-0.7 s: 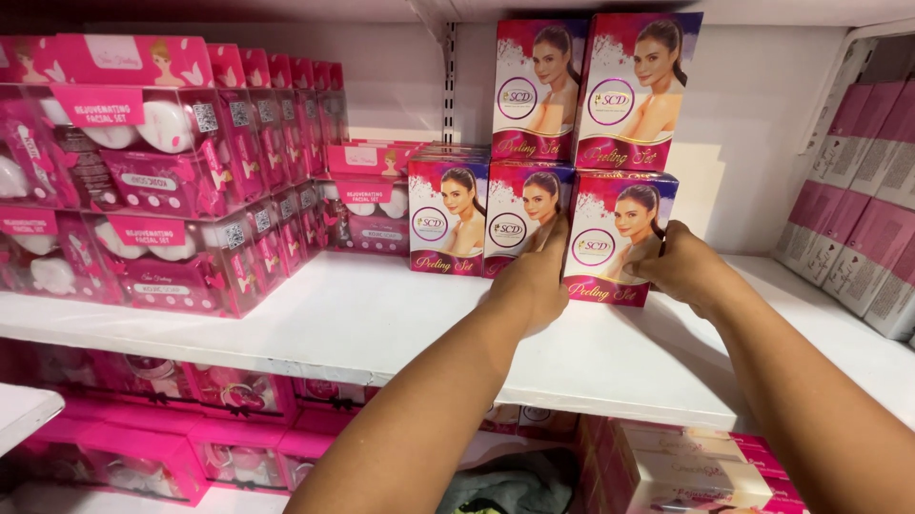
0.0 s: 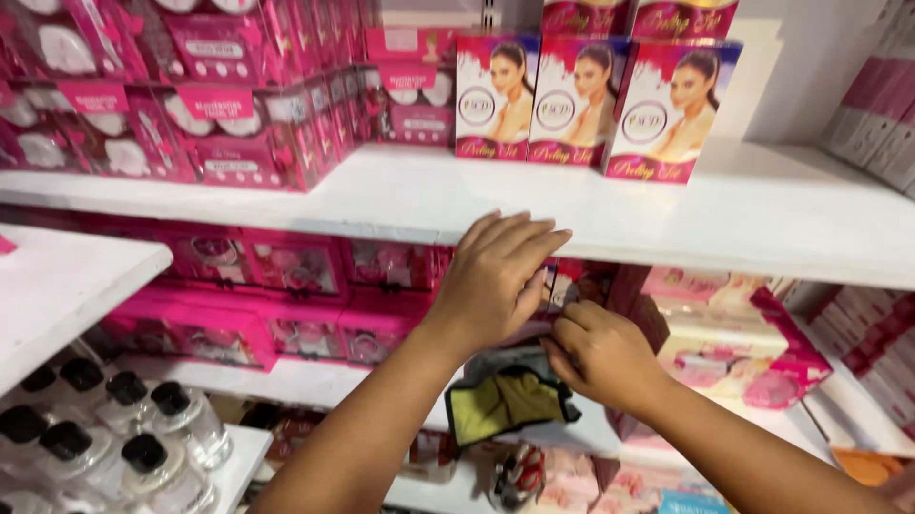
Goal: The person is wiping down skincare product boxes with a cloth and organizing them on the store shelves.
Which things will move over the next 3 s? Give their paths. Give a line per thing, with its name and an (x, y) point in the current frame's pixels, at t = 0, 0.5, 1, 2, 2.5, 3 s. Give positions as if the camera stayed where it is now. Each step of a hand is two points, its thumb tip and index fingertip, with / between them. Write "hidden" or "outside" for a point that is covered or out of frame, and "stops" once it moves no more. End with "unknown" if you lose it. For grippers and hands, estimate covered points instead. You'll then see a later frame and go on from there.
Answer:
SCD Peeling Set box: hidden (523, 227) (523, 227) (513, 218) (517, 247) (487, 298)
left hand: (539, 277)/(564, 233) (502, 367)/(522, 313) (518, 362)/(501, 301) (484, 337)/(474, 297) (483, 340)/(476, 301) (499, 351)/(439, 303)
right hand: (550, 353)/(564, 342) (525, 307)/(554, 247) (518, 250)/(550, 189) (500, 235)/(536, 183) (506, 250)/(546, 221) (485, 297)/(522, 267)

